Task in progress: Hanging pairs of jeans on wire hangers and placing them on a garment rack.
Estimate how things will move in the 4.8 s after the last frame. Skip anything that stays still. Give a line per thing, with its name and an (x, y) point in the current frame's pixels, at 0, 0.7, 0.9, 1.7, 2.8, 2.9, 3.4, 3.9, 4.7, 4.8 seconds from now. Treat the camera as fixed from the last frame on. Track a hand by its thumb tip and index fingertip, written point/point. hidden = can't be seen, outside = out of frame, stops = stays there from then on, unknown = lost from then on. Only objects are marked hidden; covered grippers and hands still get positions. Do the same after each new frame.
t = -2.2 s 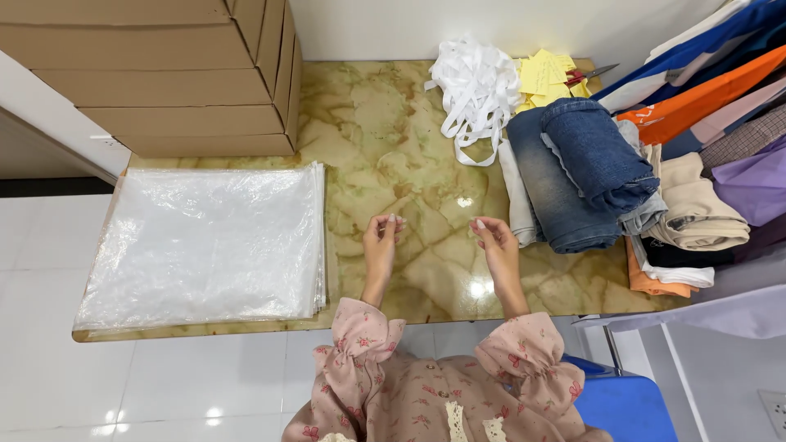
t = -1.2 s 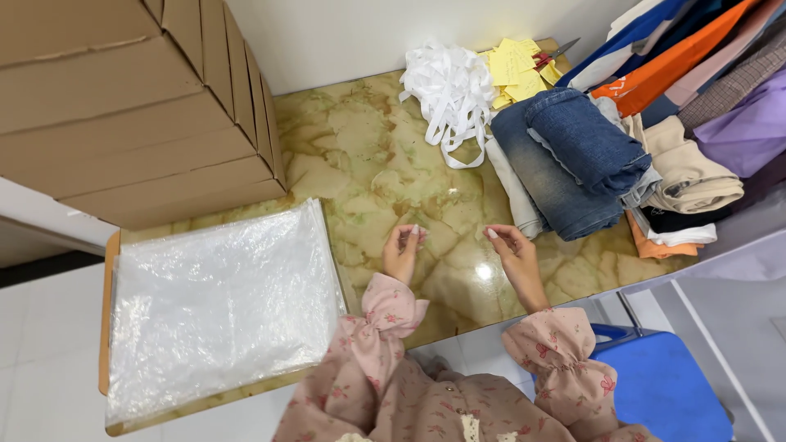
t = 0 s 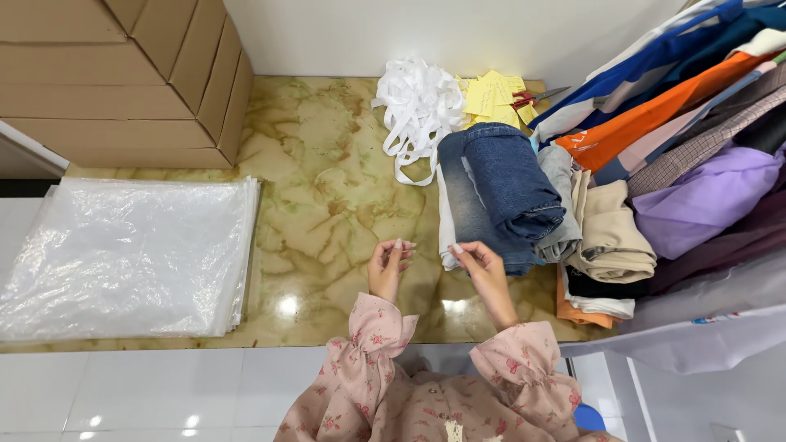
silver wire hanger: hidden hidden hidden outside outside outside outside outside (777, 410) outside
left hand: (400, 242)/(403, 243) (406, 225)/(408, 225) (446, 221)/(448, 222) (555, 286)/(554, 295) (666, 334)/(661, 337) (667, 332)/(663, 335) (658, 326)/(654, 331) (654, 329)/(648, 334) (603, 310)/(599, 313) (600, 307)/(596, 311)
right hand: (456, 249)/(454, 247) (494, 238)/(487, 240) (531, 242)/(520, 245) (633, 364)/(606, 357) outside outside outside outside (729, 406)/(724, 409) (754, 418)/(746, 416)

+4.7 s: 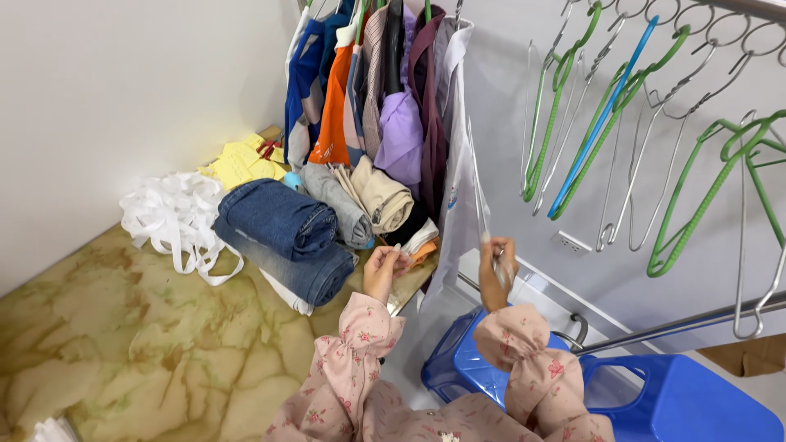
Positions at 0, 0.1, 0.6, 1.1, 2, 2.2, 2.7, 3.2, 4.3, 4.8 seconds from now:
dark blue jeans: (278, 216) (278, 216) (278, 216) (271, 217) (286, 201) (339, 242) (409, 305) (463, 357) (428, 334) (444, 345)
silver wire hanger: (486, 227) (489, 221) (393, 222) (355, 205) (368, 225) (428, 252) (512, 308) (524, 340) (523, 312) (516, 378)
left hand: (398, 249)/(400, 252) (395, 249)/(396, 253) (363, 264)/(364, 270) (299, 229)/(301, 211) (253, 238)/(215, 219) (279, 265)/(277, 256) (390, 310)/(373, 295) (416, 323)/(414, 305) (393, 331)/(389, 335) (409, 320)/(422, 320)
right hand: (487, 241)/(489, 245) (496, 238)/(493, 239) (418, 236)/(416, 233) (388, 236)/(384, 226) (398, 244)/(383, 237) (429, 249)/(423, 236) (466, 346)/(490, 295) (517, 337)/(516, 313) (535, 351)/(522, 318) (495, 348)/(485, 330)

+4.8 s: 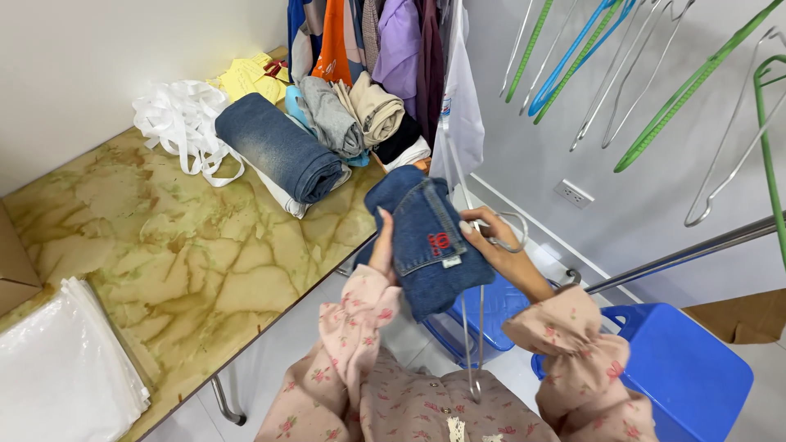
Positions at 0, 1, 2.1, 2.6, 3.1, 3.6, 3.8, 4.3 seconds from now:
dark blue jeans: (426, 242) (433, 254) (408, 269) (436, 266) (445, 253) (405, 262) (383, 261) (349, 248)
silver wire hanger: (473, 233) (448, 201) (452, 207) (472, 218) (475, 219) (521, 198) (480, 198) (434, 187)
left hand: (394, 211)/(409, 223) (415, 209)/(419, 207) (392, 248)/(382, 221) (442, 248)/(427, 227) (463, 254)/(443, 230) (293, 223)/(288, 213) (283, 239)/(270, 231) (297, 225)/(292, 217)
right hand: (464, 225)/(459, 217) (466, 236)/(444, 231) (441, 247)/(440, 205) (451, 225)/(464, 230) (455, 241)/(468, 230) (504, 207)/(511, 205) (460, 215)/(468, 213) (410, 206)/(415, 203)

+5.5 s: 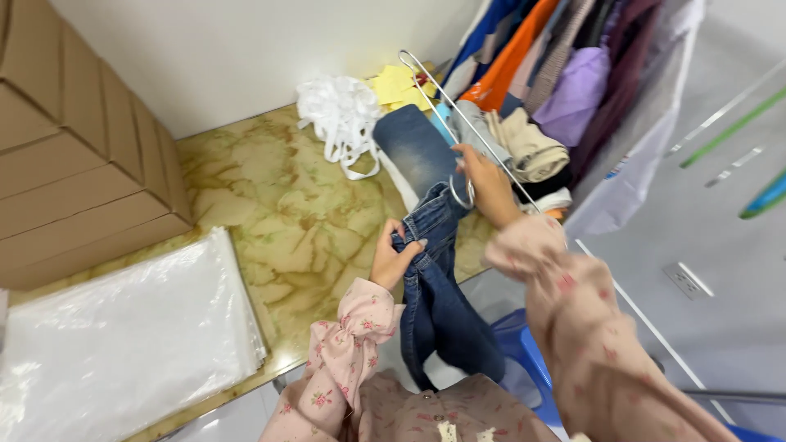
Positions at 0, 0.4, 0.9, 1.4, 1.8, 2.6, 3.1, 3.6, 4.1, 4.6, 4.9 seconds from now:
dark blue jeans: (440, 289) (375, 271) (446, 252) (516, 228) (514, 238) (536, 263) (539, 281) (529, 278) (514, 284) (553, 295) (556, 309)
silver wire hanger: (467, 138) (442, 137) (467, 149) stops
silver wire hanger: (725, 108) (725, 108) (725, 108) (725, 108) (774, 68) (669, 230) (589, 221) (622, 257) (633, 239) (606, 243) (601, 261)
left hand: (421, 238)/(401, 232) (360, 222)/(343, 217) (468, 205)/(453, 194) (512, 193)/(490, 186) (518, 183)/(498, 178) (552, 220)/(523, 216) (550, 235)/(529, 234) (494, 222)/(487, 213) (437, 239)/(434, 230) (459, 222)/(466, 211) (474, 224)/(474, 219)
right hand: (464, 165)/(454, 148) (443, 158)/(424, 129) (578, 173)/(591, 139) (653, 138)/(702, 135) (670, 134)/(693, 116) (650, 240)/(662, 222) (556, 244)/(573, 243) (597, 267)/(610, 255) (632, 268)/(628, 249) (646, 267)/(625, 258) (636, 291)/(608, 277)

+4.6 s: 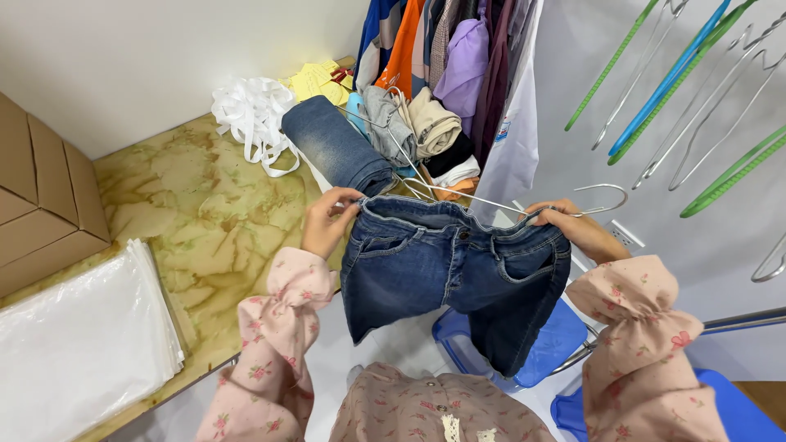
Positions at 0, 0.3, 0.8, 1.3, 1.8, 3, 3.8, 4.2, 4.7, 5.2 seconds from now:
dark blue jeans: (454, 264) (455, 276) (453, 274) (443, 274) (439, 278) (420, 262) (411, 266) (410, 265) (423, 263) (429, 259)
silver wire hanger: (497, 206) (484, 223) (477, 221) (468, 219) (460, 209) (421, 188) (410, 183) (409, 182) (417, 180) (430, 188)
left hand: (361, 206)/(363, 194) (375, 206)/(373, 201) (374, 206)/(368, 199) (375, 207)/(370, 198) (370, 205)/(373, 198) (289, 201)/(305, 206) (280, 211)/(294, 215) (280, 214)/(293, 218) (289, 227)/(304, 228) (296, 223)/(310, 224)
right hand: (534, 224)/(518, 219) (518, 247)/(498, 238) (515, 245)/(494, 241) (497, 242)/(480, 233) (490, 225)/(471, 219) (514, 246)/(521, 246) (523, 240)/(519, 235) (519, 236)/(517, 225) (542, 214)/(554, 190) (554, 218)/(561, 196)

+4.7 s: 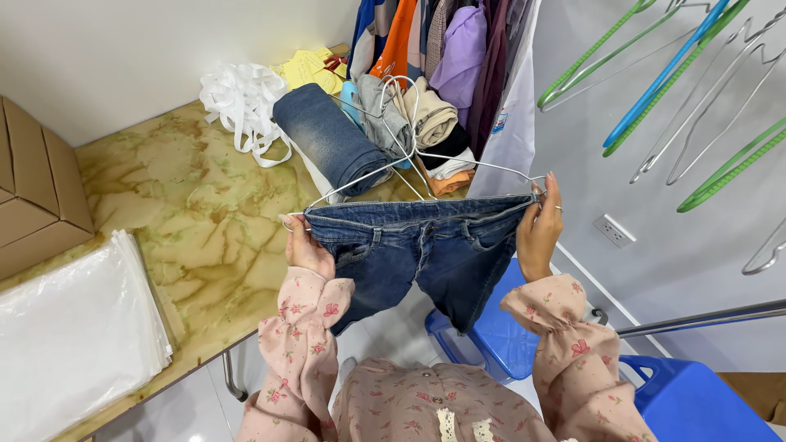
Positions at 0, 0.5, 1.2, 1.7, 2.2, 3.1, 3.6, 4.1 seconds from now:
dark blue jeans: (420, 252) (426, 248) (423, 245) (420, 257) (419, 264) (519, 304) (467, 283) (435, 215)
silver wire hanger: (415, 168) (428, 177) (414, 171) (404, 178) (421, 186) (558, 234) (510, 223) (480, 176)
left hand: (285, 215)/(300, 217) (293, 211)/(306, 213) (279, 209)/(292, 212) (271, 209)/(285, 214) (283, 199)/(299, 205) (417, 183)/(423, 184) (447, 181)/(459, 191) (464, 211)/(474, 206)
right hand: (539, 204)/(551, 180) (550, 209)/(557, 186) (540, 203)/(540, 187) (547, 211)/(538, 203) (533, 229)/(521, 227) (580, 242)/(566, 251) (502, 234)/(504, 206) (477, 163)/(470, 169)

